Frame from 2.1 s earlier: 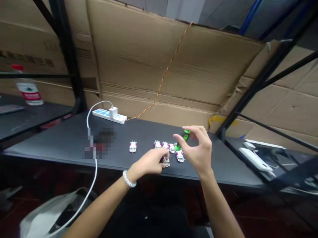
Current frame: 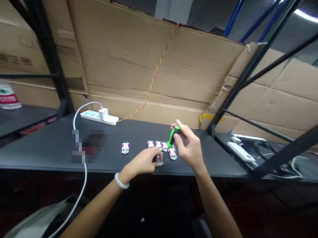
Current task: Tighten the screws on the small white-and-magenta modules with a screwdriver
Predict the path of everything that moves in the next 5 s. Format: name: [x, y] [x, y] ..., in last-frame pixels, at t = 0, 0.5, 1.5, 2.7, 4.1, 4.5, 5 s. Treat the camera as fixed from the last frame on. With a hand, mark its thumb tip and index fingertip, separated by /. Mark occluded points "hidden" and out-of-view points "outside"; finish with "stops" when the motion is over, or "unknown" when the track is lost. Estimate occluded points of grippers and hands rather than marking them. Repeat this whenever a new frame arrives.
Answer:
green and black screwdriver: [171, 139] [170, 139] [171, 139] [173, 139] [173, 141] [173, 140] [189, 142]
left hand: [155, 164]/[161, 162] [155, 164]/[160, 162] [155, 164]/[161, 162] [155, 164]/[160, 162] [161, 163]/[163, 163] [162, 163]/[163, 163] [162, 160]/[162, 164]
right hand: [175, 135]/[172, 122] [171, 135]/[170, 124] [173, 134]/[170, 122] [175, 135]/[174, 121] [175, 137]/[175, 124] [174, 137]/[174, 124] [191, 138]/[196, 124]

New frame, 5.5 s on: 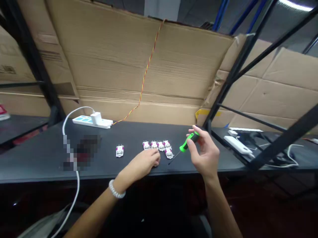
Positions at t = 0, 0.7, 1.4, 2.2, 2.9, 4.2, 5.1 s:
green and black screwdriver: [186, 145] [188, 145] [199, 143] [175, 144] [171, 143] [162, 141] [163, 139]
left hand: [157, 161]/[157, 165] [157, 158]/[157, 160] [162, 148]/[161, 152] [155, 163]/[161, 157] [156, 163]/[161, 158] [155, 162]/[159, 162] [155, 162]/[159, 163]
right hand: [188, 140]/[192, 127] [190, 140]/[193, 127] [200, 139]/[206, 126] [176, 141]/[181, 129] [173, 143]/[179, 129] [163, 137]/[160, 126] [167, 135]/[161, 124]

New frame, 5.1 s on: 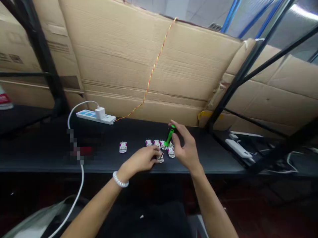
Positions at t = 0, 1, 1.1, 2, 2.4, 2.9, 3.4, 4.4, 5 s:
right hand: [173, 134]/[168, 123] [172, 135]/[167, 123] [171, 135]/[167, 123] [166, 136]/[168, 126] [167, 135]/[168, 124] [173, 134]/[168, 121] [169, 135]/[169, 123] [167, 135]/[168, 123] [172, 134]/[172, 119]

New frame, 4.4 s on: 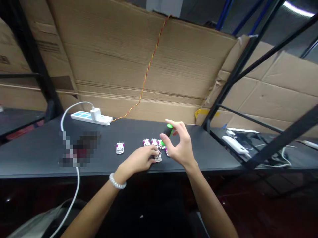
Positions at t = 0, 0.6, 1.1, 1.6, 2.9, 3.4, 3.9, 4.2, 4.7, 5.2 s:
green and black screwdriver: [165, 138] [167, 138] [174, 137] [182, 136] [199, 139] [201, 138] [190, 141] [184, 142] [163, 143] [160, 142]
white-and-magenta module: [120, 148] [120, 148] [120, 148] [120, 148] [120, 148] [120, 148] [132, 154] [140, 157] [145, 161] [145, 161]
left hand: [155, 160]/[159, 161] [155, 160]/[159, 161] [155, 160]/[161, 158] [162, 164]/[169, 156] [162, 157]/[166, 152] [146, 150]/[147, 143] unknown
right hand: [164, 134]/[165, 122] [169, 133]/[168, 118] [179, 129]/[179, 117] [184, 131]/[188, 126] [204, 133]/[209, 128] [206, 133]/[211, 127] [194, 136]/[199, 129] [188, 139]/[191, 128] [166, 137]/[167, 127] [162, 137]/[164, 125]

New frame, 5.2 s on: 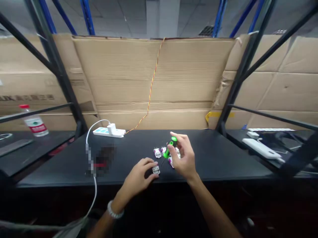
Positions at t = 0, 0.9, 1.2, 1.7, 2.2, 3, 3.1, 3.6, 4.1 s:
green and black screwdriver: [168, 151] [162, 148] [163, 149] [162, 148] [163, 150] [162, 146] stops
right hand: [170, 146]/[170, 134] [163, 143]/[159, 134] [163, 142]/[161, 134] [163, 141]/[157, 132] [161, 142]/[159, 134] [163, 142]/[158, 132] [161, 142]/[159, 134] [162, 141]/[158, 132] [165, 141]/[158, 130]

